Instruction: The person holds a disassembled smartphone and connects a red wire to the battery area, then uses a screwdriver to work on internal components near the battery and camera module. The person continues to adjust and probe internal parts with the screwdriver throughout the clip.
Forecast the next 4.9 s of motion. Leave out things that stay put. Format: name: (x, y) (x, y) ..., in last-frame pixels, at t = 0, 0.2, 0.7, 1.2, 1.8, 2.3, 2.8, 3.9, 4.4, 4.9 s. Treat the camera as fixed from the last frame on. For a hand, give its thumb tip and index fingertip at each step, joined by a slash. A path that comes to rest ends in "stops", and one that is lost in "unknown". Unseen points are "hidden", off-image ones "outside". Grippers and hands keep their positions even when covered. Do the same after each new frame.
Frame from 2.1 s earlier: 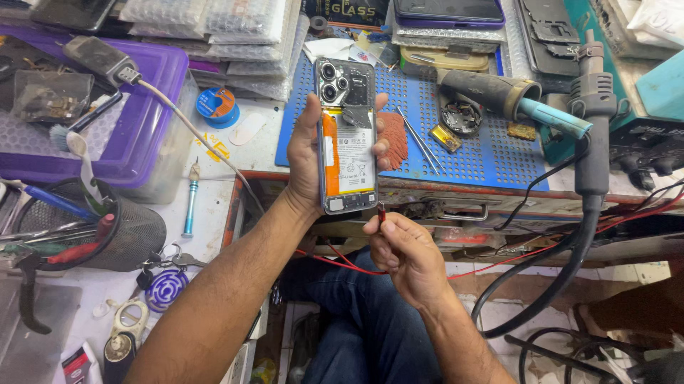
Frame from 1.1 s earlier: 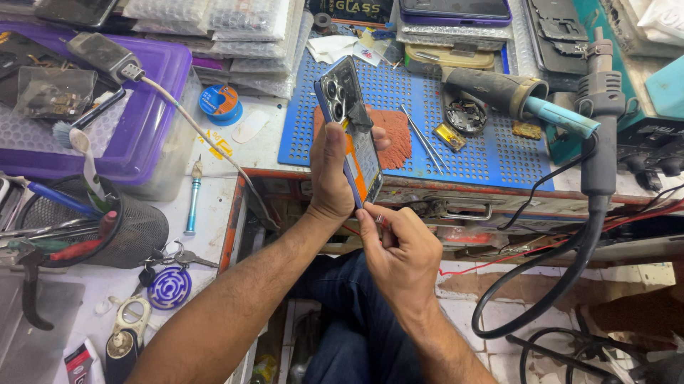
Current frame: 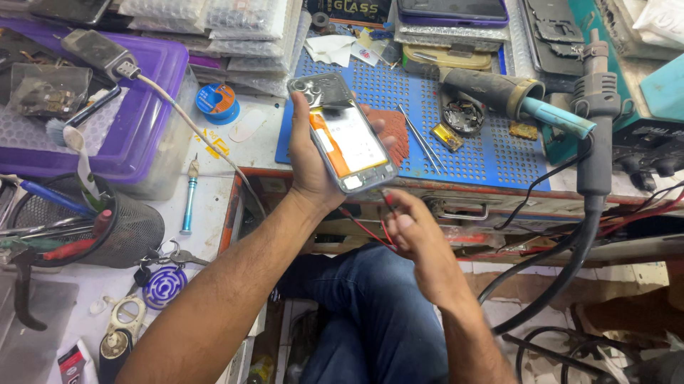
smartphone with back cover removed: (343, 133) (339, 132) (337, 127) (346, 127) (388, 117) (378, 113) (381, 113) (381, 115) (383, 112) (338, 131)
red charging cable: (389, 205) (388, 199) (390, 192) (364, 237) (391, 202) (385, 195) stops
left hand: (286, 95)/(355, 101) (285, 95)/(348, 97) (306, 99)/(360, 100) (363, 109)/(348, 100) (356, 127)/(375, 105) (346, 118)/(362, 94) (350, 119)/(366, 93) (351, 120)/(368, 98) (353, 122)/(365, 91) (287, 101)/(355, 91)
right hand: (407, 213)/(389, 199) (395, 209)/(388, 201) (398, 199)/(386, 198) (377, 214)/(401, 174) (412, 178)/(408, 161) (403, 169)/(398, 154) (404, 171)/(401, 153) (404, 171)/(400, 155) (405, 171)/(405, 152) (351, 205)/(359, 176)

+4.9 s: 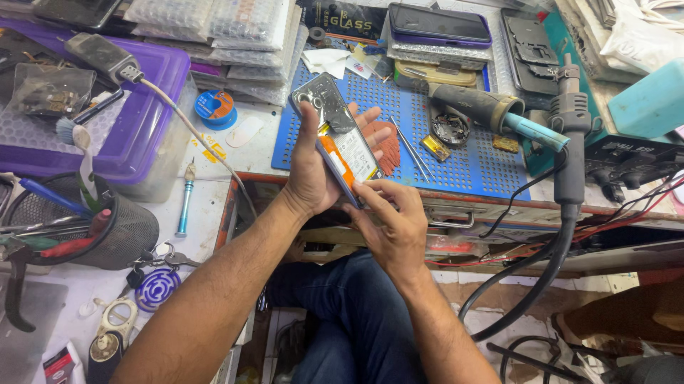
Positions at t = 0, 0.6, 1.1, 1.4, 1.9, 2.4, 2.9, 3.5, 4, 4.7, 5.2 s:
smartphone with back cover removed: (340, 139) (341, 143) (342, 142) (340, 143) (342, 145) (343, 147) (334, 146) (338, 128) (351, 122) (370, 122) (333, 143)
red charging cable: (384, 202) (384, 204) (382, 201) (382, 201) (385, 203) (387, 205) (403, 230) (392, 240) (394, 247) hidden hidden
left hand: (294, 108)/(355, 102) (271, 105)/(351, 106) (270, 108)/(349, 105) (268, 109)/(349, 105) (275, 109)/(352, 106) (278, 111)/(351, 108) (289, 105)/(331, 107) (371, 141)/(313, 86) (345, 125)/(324, 89) (354, 133)/(340, 91) (453, 284)/(475, 267)
right hand: (350, 209)/(359, 181) (369, 216)/(383, 196) (376, 206)/(385, 192) (375, 206)/(384, 194) (377, 206)/(386, 196) (378, 208)/(386, 197) (398, 233)/(399, 224) (387, 240)/(390, 236) (394, 245)/(394, 241) (393, 165)/(406, 142) (367, 159)/(359, 149)

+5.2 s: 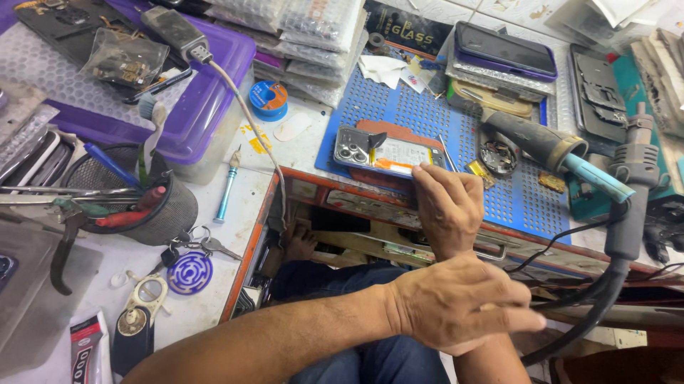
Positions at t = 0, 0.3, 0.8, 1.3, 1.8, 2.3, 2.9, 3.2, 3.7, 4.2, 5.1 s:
smartphone with back cover removed: (389, 155) (385, 158) (388, 159) (388, 159) (416, 156) (410, 157) (400, 157) (401, 156) (401, 157) (401, 156) (406, 155)
blue precision screwdriver: (228, 188) (228, 188) (228, 188) (417, 115) (477, 127) (473, 127) (468, 128) (463, 121) (463, 115) (463, 118) (470, 114)
left hand: (497, 320)/(530, 310) (473, 330)/(495, 332) (430, 280)/(429, 275) (439, 253)/(446, 249) (434, 194)/(408, 130) (430, 196)/(404, 134) (430, 196)/(405, 133) (429, 192)/(406, 132) (428, 191)/(409, 131) (431, 191)/(407, 131) (454, 200)/(443, 141)
right hand: (420, 177)/(417, 167) (414, 192)/(413, 172) (252, 211)/(215, 190) (408, 134)/(446, 107) (480, 129)/(516, 103) (475, 127)/(510, 101) (470, 124)/(505, 97) (453, 116)/(490, 88) (450, 127)/(487, 84) (460, 120)/(492, 81) (464, 118)/(496, 80)

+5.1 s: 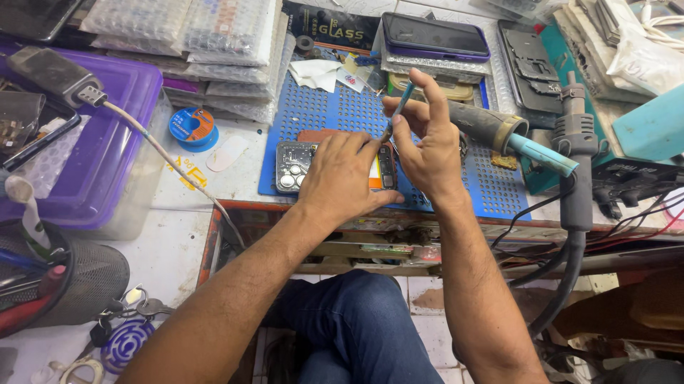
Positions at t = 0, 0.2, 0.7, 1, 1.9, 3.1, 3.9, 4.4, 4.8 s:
blue precision screwdriver: (399, 110) (400, 115) (405, 113) (419, 110) (413, 122) (401, 123) (404, 123) (407, 115) (413, 124)
left hand: (399, 204)/(378, 142) (399, 203)/(377, 143) (399, 196)/(376, 140) (379, 154)/(371, 129) (370, 155)/(370, 153) stops
right hand: (393, 116)/(417, 71) (387, 117)/(419, 74) (393, 119)/(430, 75) (414, 115)/(458, 74) (405, 126)/(442, 86) (391, 125)/(417, 86) (390, 128)/(429, 82) (388, 142)/(431, 94) (403, 129)/(445, 90)

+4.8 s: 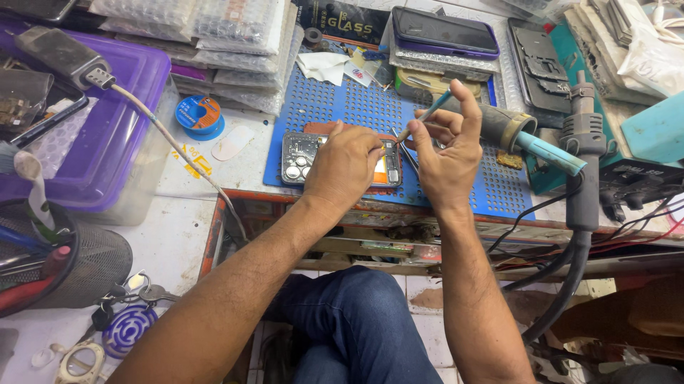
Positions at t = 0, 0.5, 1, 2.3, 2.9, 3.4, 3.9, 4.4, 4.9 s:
blue precision screwdriver: (423, 118) (432, 128) (428, 130) (403, 126) (406, 125) (412, 124) (421, 122) (426, 131) (425, 131)
right hand: (413, 123)/(457, 84) (426, 131)/(479, 103) (418, 138)/(472, 107) (394, 129)/(417, 94) (400, 132)/(430, 88) (399, 126)/(437, 86) (402, 139)/(457, 98) (424, 137)/(471, 105) (418, 136)/(466, 104)

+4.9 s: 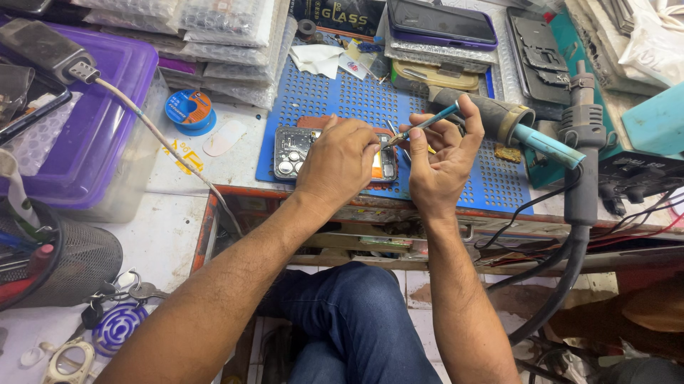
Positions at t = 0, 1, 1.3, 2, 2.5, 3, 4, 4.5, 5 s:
blue precision screwdriver: (421, 126) (439, 126) (426, 124) (461, 128) (467, 130) (466, 131) (463, 129) (432, 127) (420, 123)
left hand: (377, 146)/(374, 148) (374, 136)/(376, 133) (377, 144)/(376, 141) (390, 138)/(382, 139) (381, 146)/(380, 140) (380, 154)/(382, 140) (374, 154)/(371, 144) (382, 146)/(384, 139) (374, 150)/(382, 141)
right hand: (415, 131)/(463, 97) (431, 131)/(484, 107) (417, 131)/(466, 98) (450, 134)/(514, 115) (456, 136)/(517, 119) (456, 136)/(518, 116) (453, 134)/(511, 114) (419, 132)/(470, 101) (407, 132)/(457, 99)

